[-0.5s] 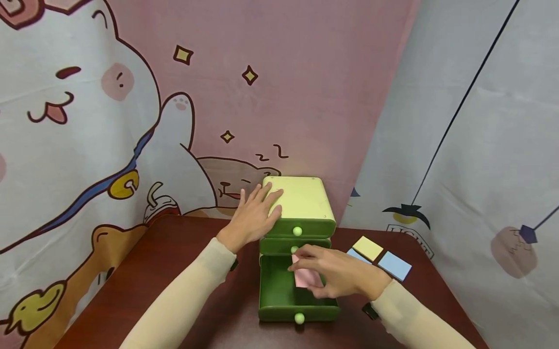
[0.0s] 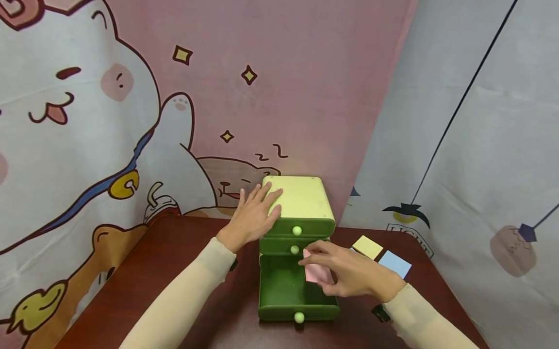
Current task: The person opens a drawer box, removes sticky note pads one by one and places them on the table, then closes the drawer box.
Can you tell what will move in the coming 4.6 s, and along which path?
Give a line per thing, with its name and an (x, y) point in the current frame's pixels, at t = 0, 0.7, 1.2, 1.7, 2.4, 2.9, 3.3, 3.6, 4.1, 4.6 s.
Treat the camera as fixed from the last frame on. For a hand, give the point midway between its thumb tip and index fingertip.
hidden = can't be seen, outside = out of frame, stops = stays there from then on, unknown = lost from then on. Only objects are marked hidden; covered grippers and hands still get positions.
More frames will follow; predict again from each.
pink sticky note pad: (317, 270) (334, 266) (346, 268) (357, 267) (372, 271) (377, 276) (378, 278) stops
right hand: (316, 277) (335, 271) (347, 267) (360, 267) (375, 272) (382, 279) (383, 286) (382, 286) (382, 287) (375, 281)

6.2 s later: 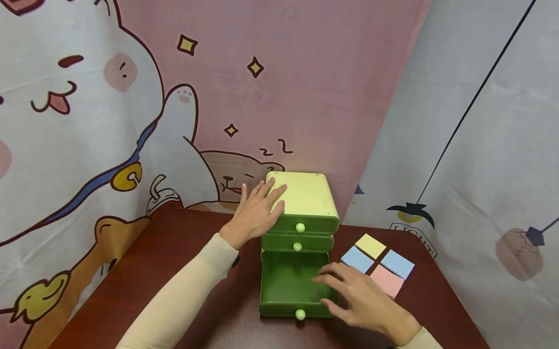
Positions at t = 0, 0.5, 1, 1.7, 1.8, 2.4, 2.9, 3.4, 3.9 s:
green drawer with round knob: (299, 290) (299, 290) (299, 290) (298, 290) (298, 290) (299, 288) (297, 284) (298, 277) (297, 271)
right hand: (323, 293) (312, 313) (308, 324) (305, 327) (305, 327) (306, 323) (302, 315) (301, 304) (303, 291)

